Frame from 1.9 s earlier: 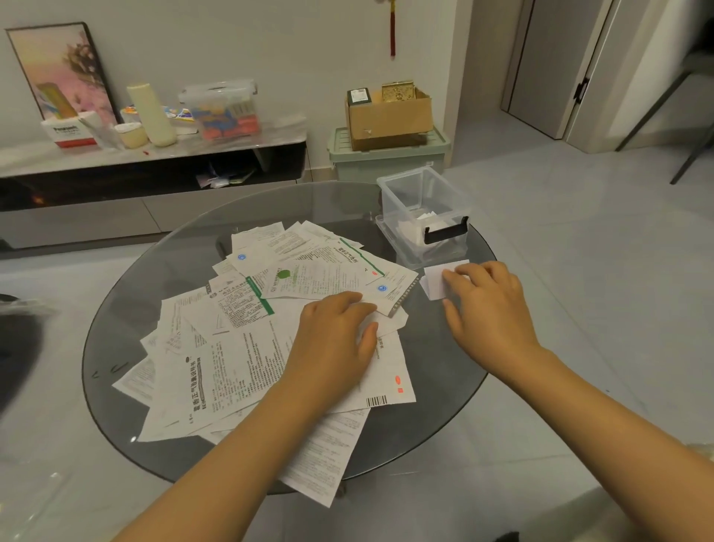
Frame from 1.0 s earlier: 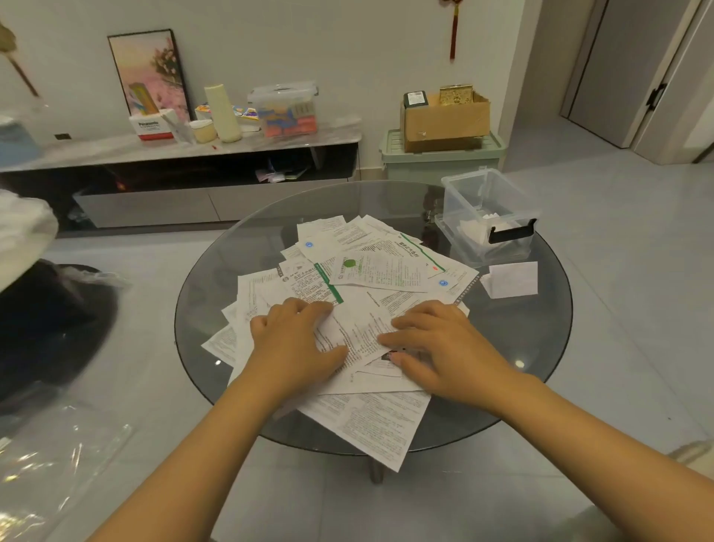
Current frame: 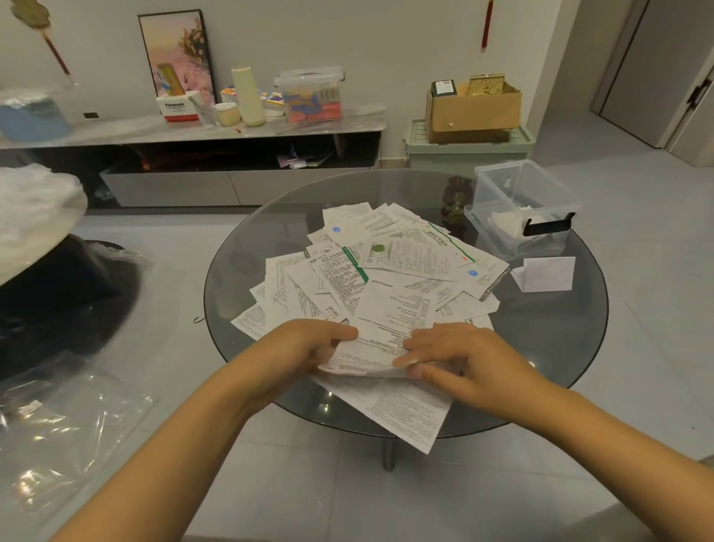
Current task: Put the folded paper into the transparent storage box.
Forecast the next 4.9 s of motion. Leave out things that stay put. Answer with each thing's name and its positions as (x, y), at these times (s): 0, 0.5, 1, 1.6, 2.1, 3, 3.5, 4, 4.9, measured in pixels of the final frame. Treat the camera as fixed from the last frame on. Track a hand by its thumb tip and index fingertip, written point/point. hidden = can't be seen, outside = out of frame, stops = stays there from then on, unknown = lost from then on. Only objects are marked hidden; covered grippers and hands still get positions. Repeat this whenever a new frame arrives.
white leaflet with bold black heading: (382, 335) (393, 322) (397, 331) (402, 338) (395, 341) (414, 353) (383, 340) (382, 344) (446, 301)
left hand: (343, 352)/(367, 338) (374, 337)/(354, 340) (399, 361)/(389, 331) (395, 342)/(386, 345) (378, 344)/(375, 307) (403, 365)/(399, 363) (385, 351)/(382, 323) (377, 354)/(379, 312) (431, 298)/(437, 295)
right hand: (405, 367)/(393, 362) (409, 338)/(416, 315) (410, 355)/(400, 316) (423, 325)/(418, 334) (423, 334)/(406, 317) (423, 370)/(406, 340) (383, 345)/(396, 336) (396, 340)/(388, 316) (453, 292)/(453, 297)

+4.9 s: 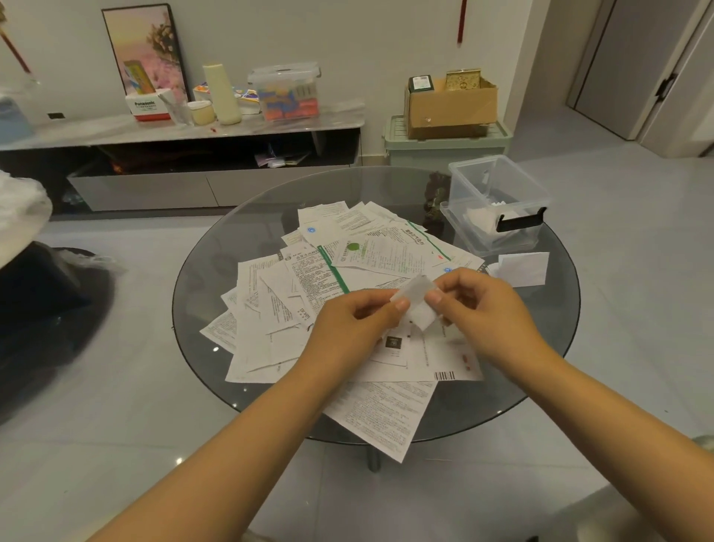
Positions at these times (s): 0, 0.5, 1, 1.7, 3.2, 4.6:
white leaflet with bold black heading: (416, 302) (522, 262) (530, 269) (560, 272) stops
small leaflet with round green logo: (385, 254) (385, 254) (385, 254) (392, 257) (414, 309) (416, 317)
left hand: (404, 297)/(410, 294) (414, 293)/(433, 291) (407, 293)/(426, 287) (393, 287)/(375, 248) (411, 312)/(412, 310) (421, 325)/(414, 289)
right hand: (426, 290)/(426, 296) (534, 249)/(525, 254) (524, 268)/(520, 268) (474, 298)/(472, 280) (424, 314)/(429, 286) (420, 319)/(417, 297)

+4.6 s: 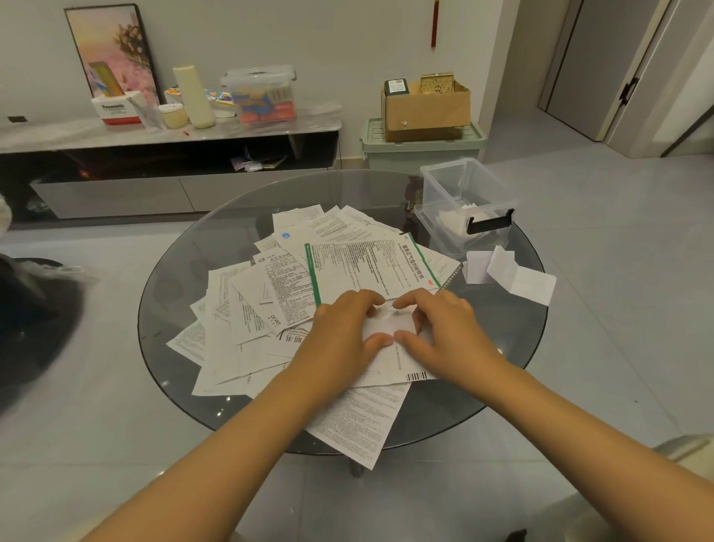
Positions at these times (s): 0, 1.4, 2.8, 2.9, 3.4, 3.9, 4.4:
small folded white paper: (481, 266) (532, 254) (503, 252) (496, 253) (495, 255) (494, 250) (504, 241)
white leaflet with bold black heading: (522, 279) (542, 265) (501, 251) (494, 253) (490, 261) (488, 256) (497, 248)
small leaflet with round green logo: (389, 321) (493, 261) hidden hidden hidden hidden hidden
left hand: (393, 330)/(386, 294) (490, 262)/(498, 249) (470, 259)/(472, 243) (474, 260)/(459, 243) (462, 264)/(466, 258) (474, 273)/(469, 251) (488, 258)/(485, 232)
right hand: (392, 324)/(389, 301) (541, 271)/(539, 277) (498, 265)/(500, 265) (493, 266)/(490, 266) (486, 270)/(488, 236) (494, 268)/(488, 236) (485, 266)/(476, 233)

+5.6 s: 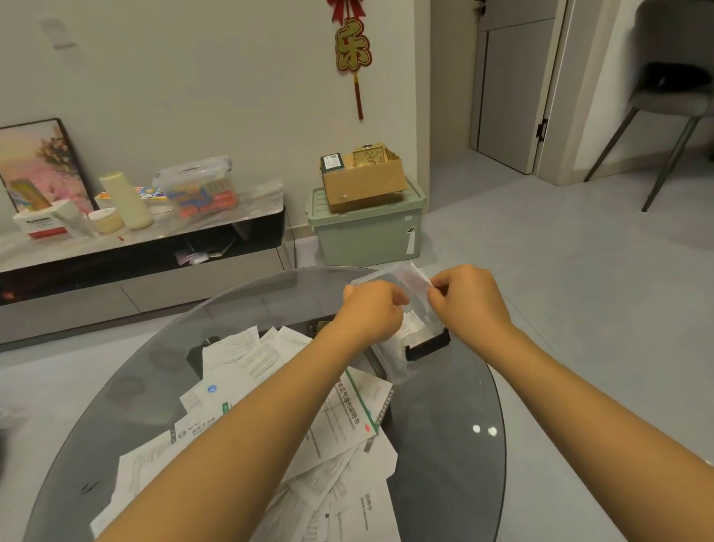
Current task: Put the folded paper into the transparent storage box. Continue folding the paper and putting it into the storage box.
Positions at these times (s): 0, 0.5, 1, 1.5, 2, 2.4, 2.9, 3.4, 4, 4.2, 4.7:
leaflet with green stripes: (329, 422) (329, 422) (329, 422) (329, 422) (329, 422) (329, 422) (329, 422) (329, 422) (329, 422) (329, 422) (270, 460)
left hand: (393, 302)/(409, 297) (409, 327)/(417, 313) (398, 317)/(408, 330) (416, 328)/(421, 320) (396, 318)/(403, 332) (415, 319)/(388, 333) (404, 323)/(391, 319) (398, 317)/(381, 326) (379, 292)/(394, 307) (368, 291)/(386, 303) (308, 440)/(325, 421)
right hand: (436, 286)/(430, 299) (445, 296)/(443, 309) (442, 295)/(438, 297) (442, 297)/(442, 295) (431, 297)/(426, 295) (436, 293)/(430, 294) (438, 294)/(432, 289) (414, 310)/(417, 308) (421, 293)/(416, 300) (419, 291)/(411, 305) (340, 420)/(331, 426)

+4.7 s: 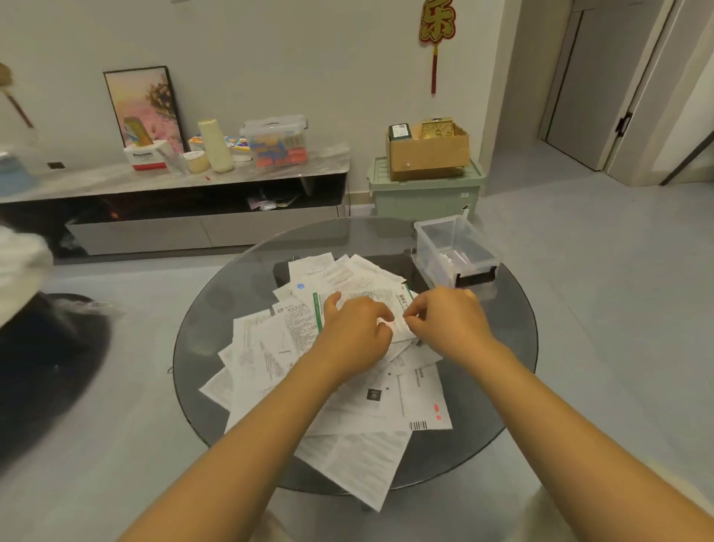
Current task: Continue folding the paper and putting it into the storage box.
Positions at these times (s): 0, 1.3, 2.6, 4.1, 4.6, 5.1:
leaflet with green stripes: (368, 307) (370, 354) (379, 374) (372, 376) (371, 377) (384, 365)
left hand: (385, 315)/(396, 310) (359, 359)/(346, 307) (371, 377)/(365, 337) (379, 383)/(378, 360) (375, 381)/(376, 345) (378, 358)/(375, 344)
right hand: (411, 306)/(401, 313) (400, 363)/(385, 357) (391, 376)/(387, 351) (386, 377)/(377, 353) (378, 392)/(372, 381) (395, 365)/(397, 361)

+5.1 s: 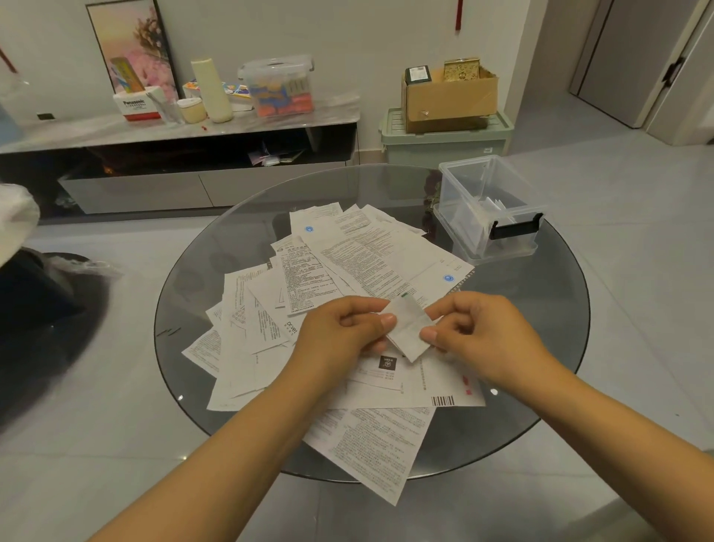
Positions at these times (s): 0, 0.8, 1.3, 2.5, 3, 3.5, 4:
leaflet with green stripes: (407, 325) (507, 285) (514, 284) stops
printed leaflet with blue dot: (390, 259) (390, 259) (394, 263) (386, 311) (391, 315) (392, 318) (401, 329)
left hand: (396, 319)/(391, 302) (418, 317)/(397, 276) (397, 308)/(399, 317) (384, 320)/(344, 249) (399, 346)/(397, 306) (396, 335)/(379, 353) (381, 346)/(400, 332)
right hand: (417, 328)/(420, 323) (517, 280)/(505, 271) (480, 290)/(477, 262) (412, 323)/(419, 263) (399, 332)/(387, 306) (386, 352)/(384, 341) (427, 320)/(418, 322)

